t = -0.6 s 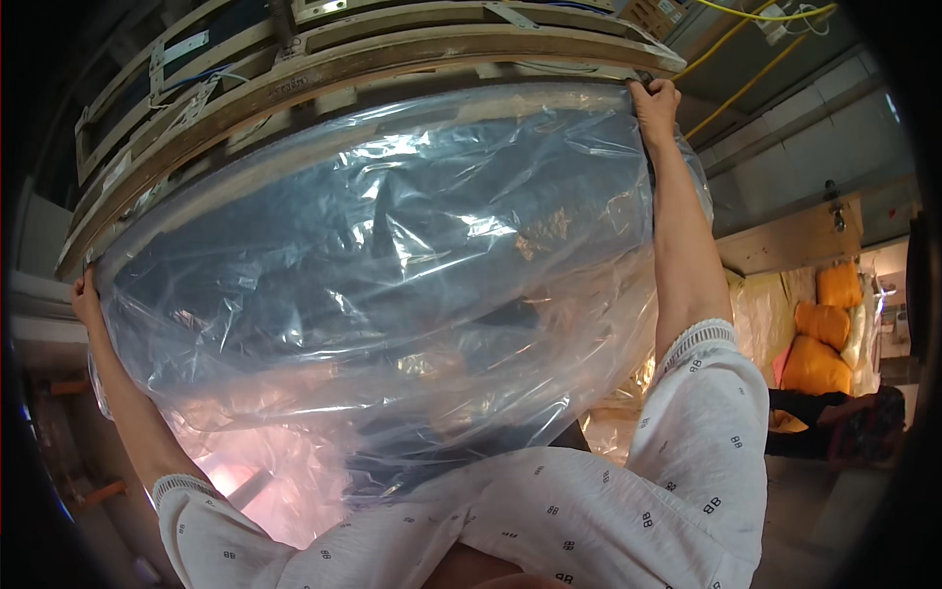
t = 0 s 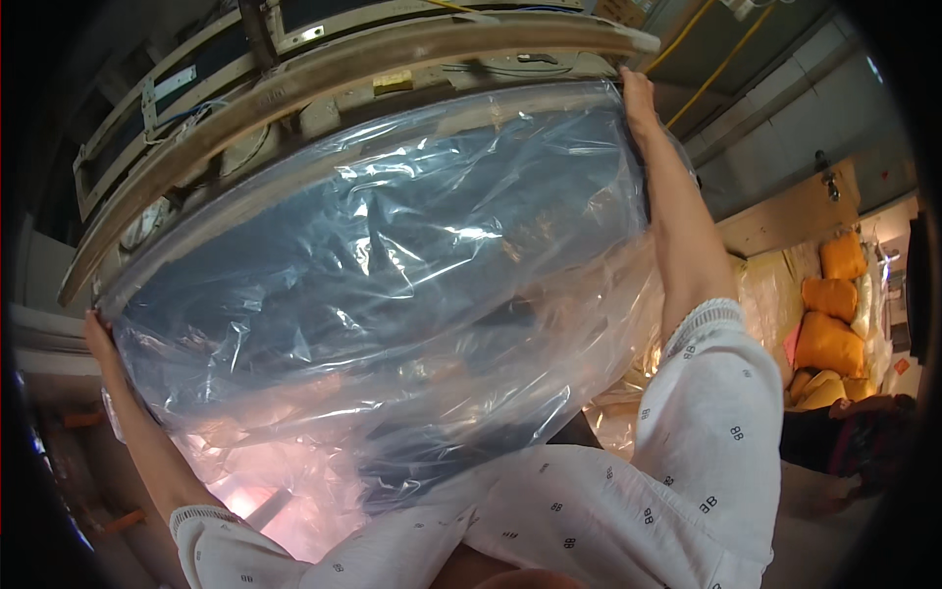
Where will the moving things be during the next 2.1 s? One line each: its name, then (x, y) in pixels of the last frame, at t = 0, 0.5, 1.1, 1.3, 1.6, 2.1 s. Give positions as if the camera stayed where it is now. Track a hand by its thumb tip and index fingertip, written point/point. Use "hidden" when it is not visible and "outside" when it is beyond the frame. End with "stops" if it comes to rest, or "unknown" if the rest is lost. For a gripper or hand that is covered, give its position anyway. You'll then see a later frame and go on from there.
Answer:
large clear plastic bag: (386, 287) (401, 346) (465, 396) (445, 403) (460, 409) (581, 313)
left hand: (89, 312)/(96, 311) (69, 402)/(62, 390) (319, 306)/(322, 297) (145, 414)/(142, 404) (85, 417)/(79, 409) (135, 259)/(131, 255)
right hand: (618, 73)/(622, 78) (591, 191)/(599, 207) (637, 275)/(636, 267) (576, 379)/(572, 372) (644, 385)/(645, 380) (841, 229)/(850, 233)

